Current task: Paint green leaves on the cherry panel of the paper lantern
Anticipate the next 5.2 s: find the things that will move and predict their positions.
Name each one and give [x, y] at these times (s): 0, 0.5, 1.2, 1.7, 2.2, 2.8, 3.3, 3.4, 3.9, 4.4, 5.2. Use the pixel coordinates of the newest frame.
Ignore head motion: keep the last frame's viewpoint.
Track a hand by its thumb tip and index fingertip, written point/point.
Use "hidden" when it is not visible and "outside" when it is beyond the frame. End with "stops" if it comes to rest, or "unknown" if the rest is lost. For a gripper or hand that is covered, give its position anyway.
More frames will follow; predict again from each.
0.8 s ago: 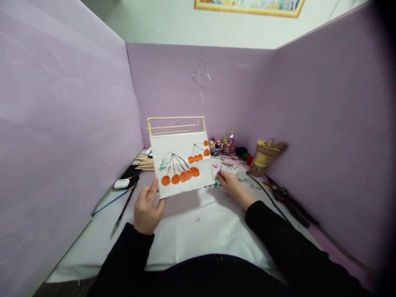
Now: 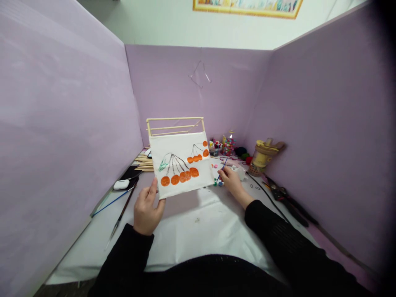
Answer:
thin blue paintbrush: [223, 168] [223, 168] [219, 158] [189, 157] [191, 155] [194, 155] [191, 155] [194, 154] [192, 158] stops
right hand: [219, 171]/[222, 177] [218, 171]/[220, 176] [205, 163]/[205, 161] [179, 158]/[179, 159] [181, 157]/[181, 157] [183, 156]/[183, 156] [183, 155]/[183, 156] [185, 154]/[185, 155] [184, 159]/[181, 160] stops

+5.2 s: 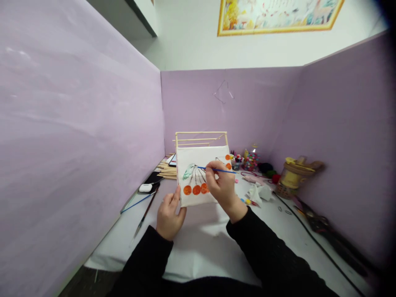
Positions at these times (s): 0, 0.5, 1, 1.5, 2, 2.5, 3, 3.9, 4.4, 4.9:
thin blue paintbrush: [215, 170] [213, 170] [283, 162] [248, 185] stops
right hand: [209, 169]/[206, 170] [207, 169]/[203, 170] [281, 163]/[278, 159] [244, 186]/[244, 190] [240, 190]/[241, 193] stops

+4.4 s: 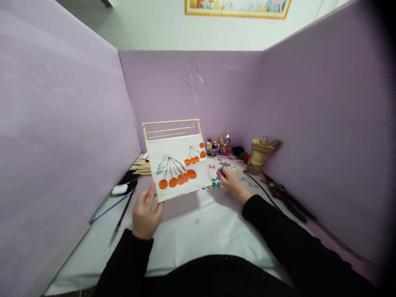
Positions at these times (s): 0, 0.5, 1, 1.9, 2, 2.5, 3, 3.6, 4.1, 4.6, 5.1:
thin blue paintbrush: [222, 170] [220, 171] [220, 171] [220, 170] [220, 171] [220, 170] [220, 170] [220, 170] [232, 149] [191, 161] [189, 162]
right hand: [218, 173]/[218, 176] [217, 174]/[218, 177] [217, 174]/[218, 178] [217, 174]/[218, 178] [217, 175]/[218, 178] [217, 174]/[217, 177] [217, 174]/[218, 178] [217, 174]/[218, 177] [228, 149]/[223, 151] [185, 163]/[180, 164] [182, 163]/[177, 163]

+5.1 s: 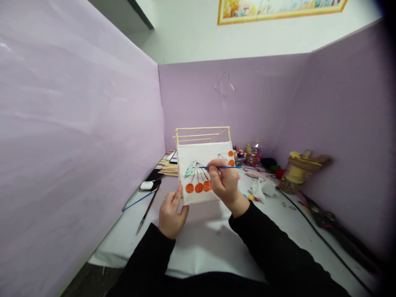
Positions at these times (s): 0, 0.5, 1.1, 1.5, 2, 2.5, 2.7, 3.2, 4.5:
thin blue paintbrush: [218, 167] [218, 166] [218, 166] [216, 168] [232, 161] [253, 178] [258, 182] [247, 185] [248, 185]
right hand: [212, 168]/[206, 168] [211, 167]/[206, 167] [209, 166]/[209, 166] [207, 167]/[206, 168] [224, 160]/[222, 162] unknown

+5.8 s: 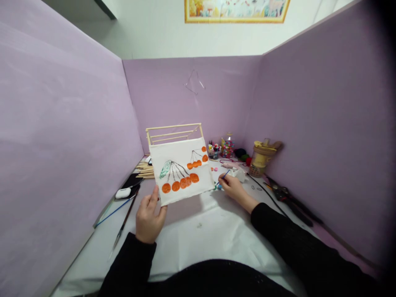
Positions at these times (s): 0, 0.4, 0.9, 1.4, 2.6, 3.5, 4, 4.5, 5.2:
thin blue paintbrush: [223, 177] [222, 177] [246, 169] [189, 155] [187, 161] [187, 161] [185, 162] [184, 163] [186, 160]
right hand: [220, 181]/[219, 183] [220, 181]/[219, 183] [236, 170]/[234, 170] [180, 158]/[178, 161] [179, 161]/[176, 163] [178, 161]/[176, 163] [176, 163]/[174, 165] [175, 164]/[174, 167] [176, 161]/[176, 164]

